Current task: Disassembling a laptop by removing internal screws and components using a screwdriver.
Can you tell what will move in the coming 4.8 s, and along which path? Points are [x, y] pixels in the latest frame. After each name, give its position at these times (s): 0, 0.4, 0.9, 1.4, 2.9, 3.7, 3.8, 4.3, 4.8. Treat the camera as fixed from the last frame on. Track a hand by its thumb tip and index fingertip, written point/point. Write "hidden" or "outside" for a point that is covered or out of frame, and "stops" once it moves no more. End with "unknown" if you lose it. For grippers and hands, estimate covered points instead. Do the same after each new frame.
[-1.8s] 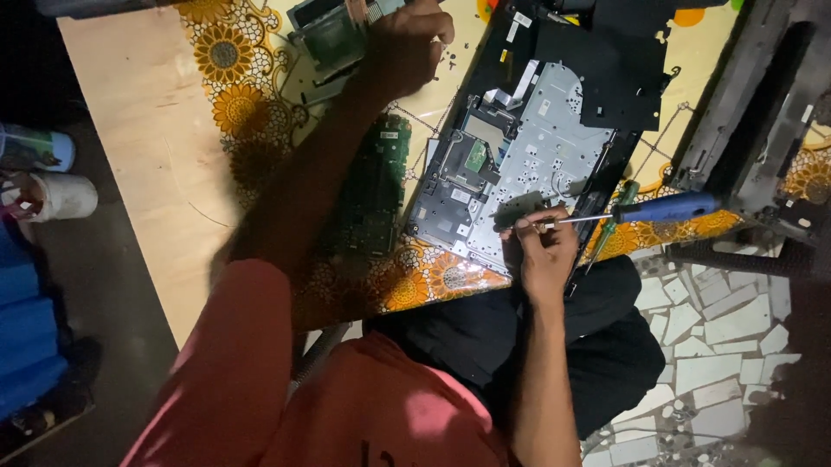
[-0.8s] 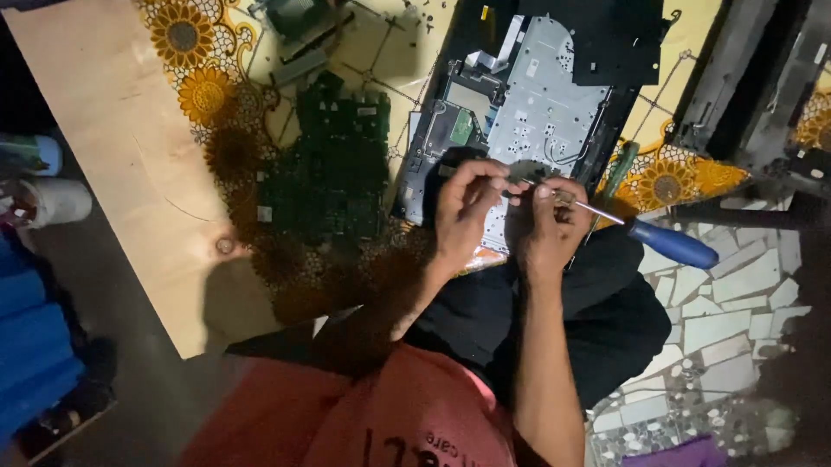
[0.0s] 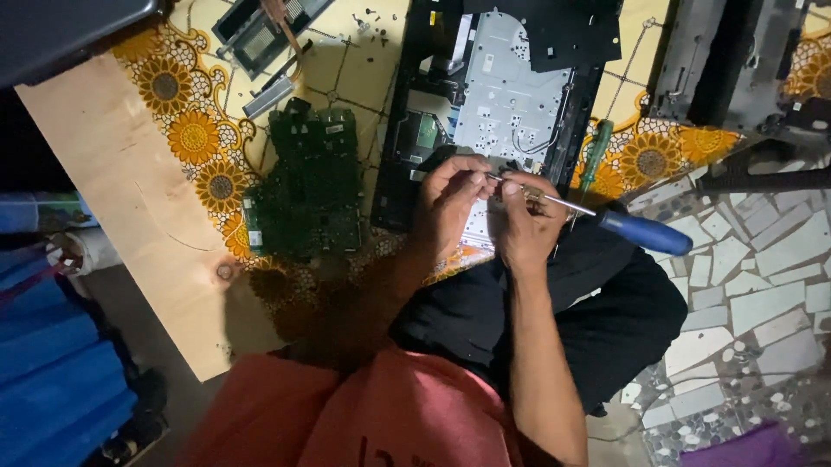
blue-handled screwdriver: [615, 222] [621, 212] [571, 106] [558, 96] [472, 96] [481, 106] stops
left hand: [479, 176]/[482, 167] [464, 179]/[471, 161] [438, 228]/[433, 211] [434, 223]/[432, 213] stops
right hand: [510, 185]/[509, 179] [516, 183]/[515, 180] [456, 142]/[458, 150] [471, 125]/[475, 142] [391, 142]/[401, 152] stops

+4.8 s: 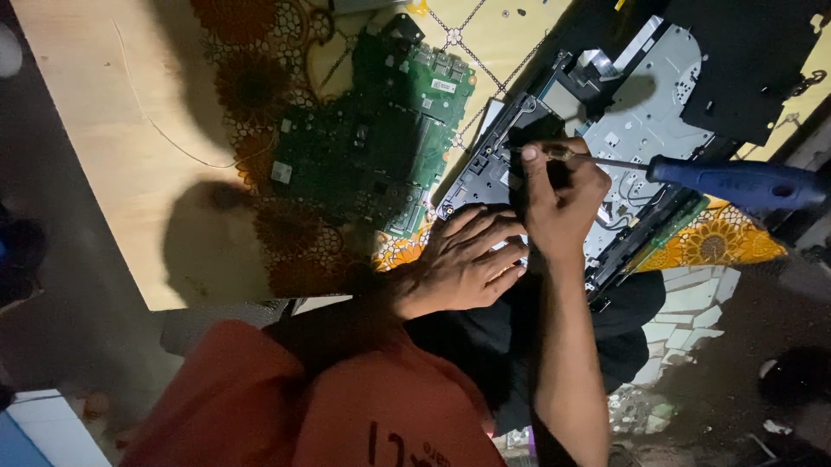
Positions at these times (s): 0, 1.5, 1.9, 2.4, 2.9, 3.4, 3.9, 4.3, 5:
blue-handled screwdriver: [675, 173] [659, 192] [662, 191] [680, 193] [701, 179] [703, 172] [700, 181] [705, 167] [674, 165]
left hand: [528, 260]/[526, 248] [530, 259]/[527, 245] [530, 258]/[527, 246] [528, 264]/[526, 254] [516, 152]/[524, 133] [526, 145]/[528, 141] [526, 146]/[530, 139] [505, 150]/[511, 134] [494, 162]/[496, 134]
right hand: [531, 147]/[528, 160] [527, 148]/[523, 159] [527, 147]/[524, 158] [540, 150]/[534, 158] [559, 145]/[550, 157] [558, 143]/[547, 153] [555, 145]/[542, 153] [559, 143]/[546, 149] [541, 135]/[534, 142]

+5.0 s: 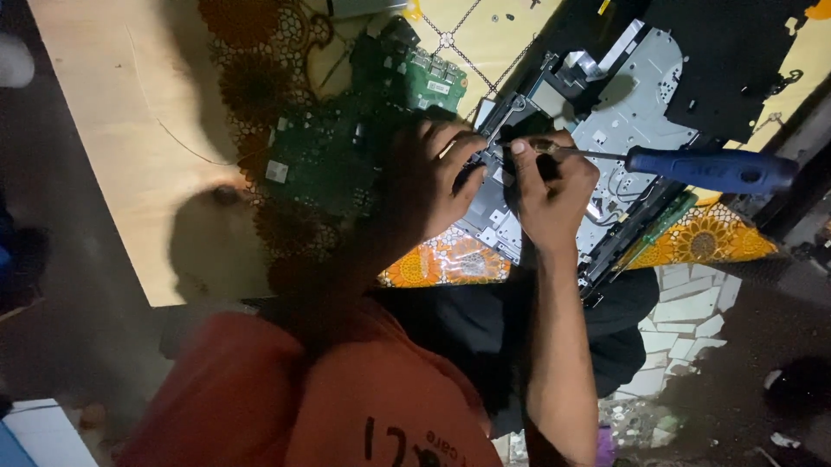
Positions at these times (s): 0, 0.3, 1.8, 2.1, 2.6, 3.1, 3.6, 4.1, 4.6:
blue-handled screwdriver: [652, 162] [646, 173] [641, 123] [627, 123] [632, 124] [638, 116] [629, 118] [633, 127] [620, 131]
left hand: [484, 167]/[484, 141] [485, 165]/[486, 138] [566, 162]/[586, 142] [523, 140]/[544, 125] [531, 149]/[541, 144] [522, 145]/[526, 148] [521, 143]/[532, 137] [528, 147]/[543, 144] [520, 146]/[532, 150]
right hand: [526, 139]/[520, 146] [523, 142]/[519, 157] [687, 149]/[732, 129] [669, 170]/[734, 146] [678, 179]/[746, 146] [696, 171]/[743, 148] [708, 161]/[735, 159] [714, 168]/[743, 164] [689, 169]/[731, 179]

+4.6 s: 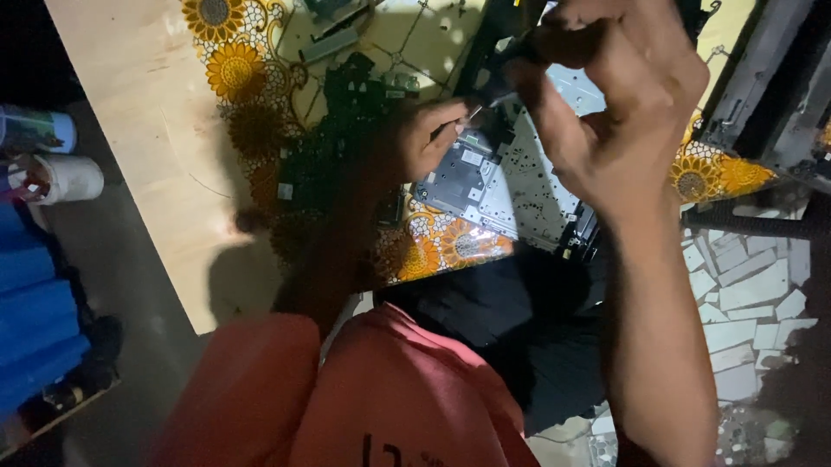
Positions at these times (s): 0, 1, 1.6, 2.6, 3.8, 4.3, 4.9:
left hand: [459, 129]/[469, 129] [496, 120]/[477, 36] [493, 113]/[482, 44] [481, 105]/[480, 51] [480, 110]/[485, 60] [487, 119]/[478, 61] [483, 124]/[480, 61]
right hand: [509, 63]/[536, 58] [509, 91]/[521, 50] [502, 79]/[536, 55] [488, 94]/[526, 62] [501, 96]/[538, 65] [484, 104]/[519, 66] [490, 90]/[534, 57]

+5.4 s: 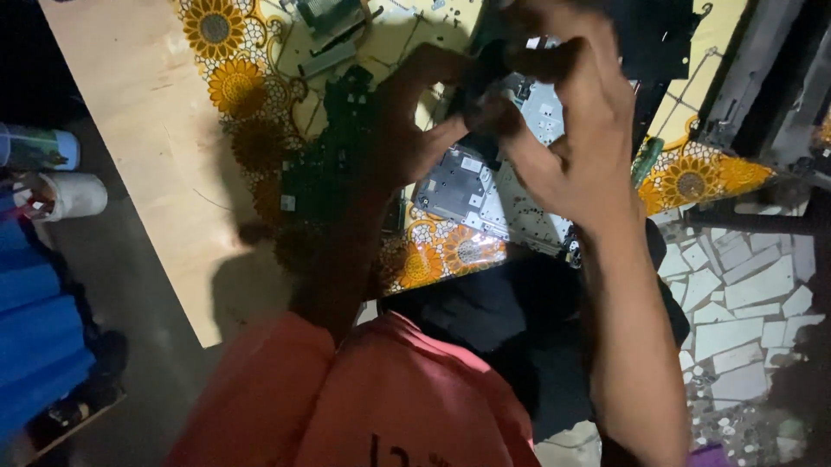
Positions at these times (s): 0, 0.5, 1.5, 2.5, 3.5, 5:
blue-handled screwdriver: [483, 88] [497, 87] [602, 290] [626, 217] [624, 208] [624, 230]
left hand: [479, 120]/[475, 79] [479, 125]/[482, 76] [581, 299]/[597, 263] [438, 16]/[444, 10] [436, 2]/[450, 8] [478, 70]/[479, 93]
right hand: [486, 104]/[515, 53] [502, 99]/[525, 67] [490, 289]/[496, 284] [518, 198]/[525, 196] [515, 193]/[521, 192] [520, 189]/[526, 188]

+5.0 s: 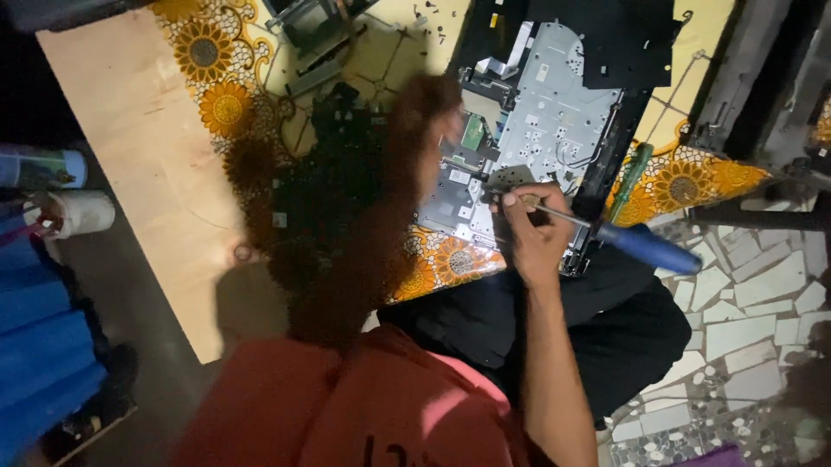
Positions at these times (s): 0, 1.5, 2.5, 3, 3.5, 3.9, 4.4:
blue-handled screwdriver: [610, 235] [686, 419] [581, 70] [560, 14] [553, 6] outside outside
left hand: [447, 82]/[451, 105] [608, 241]/[637, 227] [522, 108]/[543, 73] [544, 59]/[550, 2] [503, 50]/[511, 23] [504, 56]/[492, 56] [498, 57]/[488, 63]
right hand: [504, 196]/[510, 196] [633, 283]/[641, 279] [514, 148]/[514, 111] outside outside/[669, 9] outside/[684, 16] outside

